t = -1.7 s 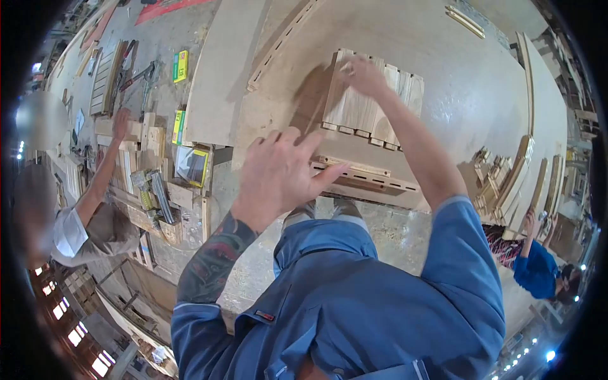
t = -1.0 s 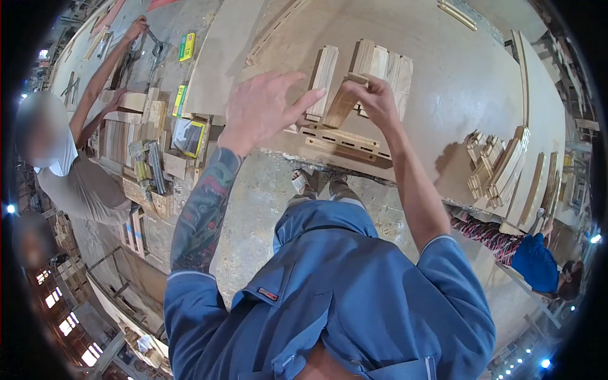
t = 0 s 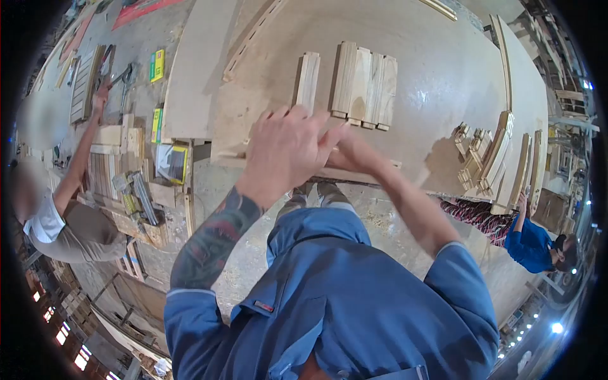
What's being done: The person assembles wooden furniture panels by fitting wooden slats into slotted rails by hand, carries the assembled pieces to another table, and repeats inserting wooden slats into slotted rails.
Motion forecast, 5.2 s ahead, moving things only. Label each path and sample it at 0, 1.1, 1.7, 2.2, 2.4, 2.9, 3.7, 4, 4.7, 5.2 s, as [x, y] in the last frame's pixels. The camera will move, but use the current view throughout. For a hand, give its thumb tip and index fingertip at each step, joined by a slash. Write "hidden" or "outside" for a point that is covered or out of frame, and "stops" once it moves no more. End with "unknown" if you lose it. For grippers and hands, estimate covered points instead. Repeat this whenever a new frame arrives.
wooden slat: [388, 92] [413, 97] hidden hidden hidden hidden hidden hidden hidden hidden
wooden slat: [360, 85] [360, 85] [375, 96] [380, 135] [358, 139] hidden hidden hidden hidden hidden
wooden slat: [374, 89] [374, 89] [374, 89] [374, 89] [374, 89] [374, 89] [390, 119] [361, 153] hidden hidden
wooden slat: [344, 80] [344, 80] [344, 80] [344, 80] [344, 80] [344, 80] [344, 80] [344, 80] [372, 90] [401, 145]
left hand: [339, 131]/[322, 121] [342, 129]/[322, 120] [339, 123]/[322, 112] [343, 128]/[321, 113] [339, 127]/[320, 113] [387, 149]/[366, 126] [395, 146]/[361, 101] [398, 141]/[360, 104] [414, 138]/[390, 116] [409, 135]/[387, 123]
right hand: [325, 145]/[316, 133] [400, 128]/[407, 117] [373, 67]/[383, 52] [361, 143]/[359, 134] [340, 149]/[339, 141] [343, 156]/[338, 146] [362, 143]/[360, 133] [353, 165]/[351, 154] [370, 110]/[378, 91] [382, 158]/[379, 149]

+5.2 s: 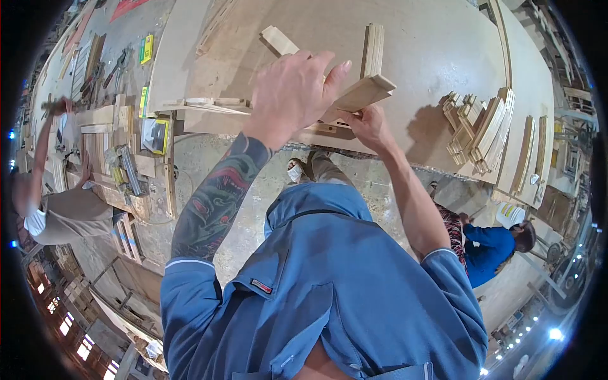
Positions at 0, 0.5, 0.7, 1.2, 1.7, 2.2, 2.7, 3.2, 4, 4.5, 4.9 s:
slotted wooden rail: [318, 126] [318, 126] [318, 126] [318, 126] [318, 126] [318, 126] [318, 126] [318, 126] [318, 126] [319, 118] [275, 83]
wooden slat: [181, 105] [181, 105] [181, 105] [181, 105] [181, 105] [181, 105] [181, 105] [181, 105] [181, 105] [187, 102] [189, 143]
wooden slat: hidden hidden [247, 104] [247, 104] [247, 104] [247, 104] [247, 104] [247, 104] [247, 104] [233, 101] [225, 140]
wooden slat: hidden hidden hidden [280, 104] [280, 104] [280, 104] [280, 104] [280, 104] [280, 104] [258, 99] [246, 138]
wooden slat: hidden hidden hidden hidden [311, 109] [311, 109] [311, 109] [311, 109] [311, 109] [281, 94] [270, 135]
wooden slat: [359, 96] hidden hidden hidden [348, 104] [348, 104] [348, 104] [348, 104] [348, 104] [297, 85] [294, 133]
wooden slat: [283, 46] [283, 46] [286, 46] [393, 111] hidden hidden hidden hidden hidden [340, 106] [321, 134]
wooden slat: [372, 55] [372, 55] [372, 55] [372, 55] [372, 55] [372, 55] [381, 55] [422, 108] [385, 107] [364, 108] [346, 136]
left hand: [344, 68]/[325, 62] [384, 97]/[348, 78] [387, 101]/[347, 67] [390, 92]/[352, 78] unknown
right hand: [341, 113]/[339, 105] [340, 103]/[335, 93] [301, 64]/[308, 49] [367, 115]/[368, 109] unknown

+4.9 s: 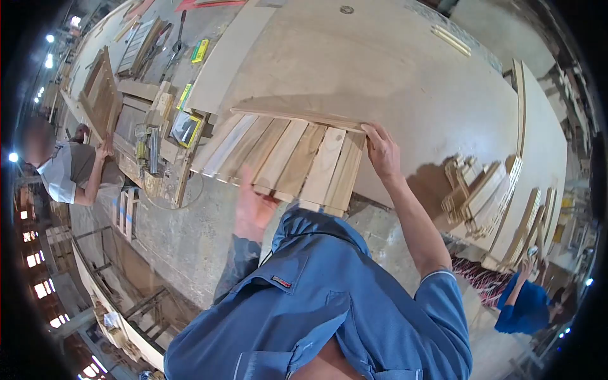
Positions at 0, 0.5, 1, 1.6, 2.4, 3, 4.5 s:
slotted wooden rail: [296, 114] [290, 12] outside stops
wooden slat: [214, 142] [238, 36] [255, 8] stops
wooden slat: [243, 148] [262, 35] [277, 6] stops
wooden slat: [260, 152] [276, 36] [289, 6] stops
wooden slat: [280, 155] [290, 37] [301, 6] stops
wooden slat: [301, 160] [305, 40] [314, 6] stops
wooden slat: [323, 166] [321, 44] [328, 6] stops
wooden slat: [344, 173] [335, 45] [342, 6] stops
slotted wooden rail: hidden hidden hidden [509, 199] [517, 209] [423, 87] [382, 98]
left hand: [242, 165]/[264, 162] [278, 51]/[289, 57] [327, 105]/[329, 106] [342, 116]/[338, 107] [353, 126]/[348, 111] [330, 108]/[329, 103] [342, 88]/[342, 89]
right hand: [369, 142]/[366, 128] [361, 156]/[369, 142] [366, 155]/[372, 144] [488, 226]/[498, 231] [504, 253]/[504, 253] [423, 141]/[422, 137] [369, 154]/[379, 149]

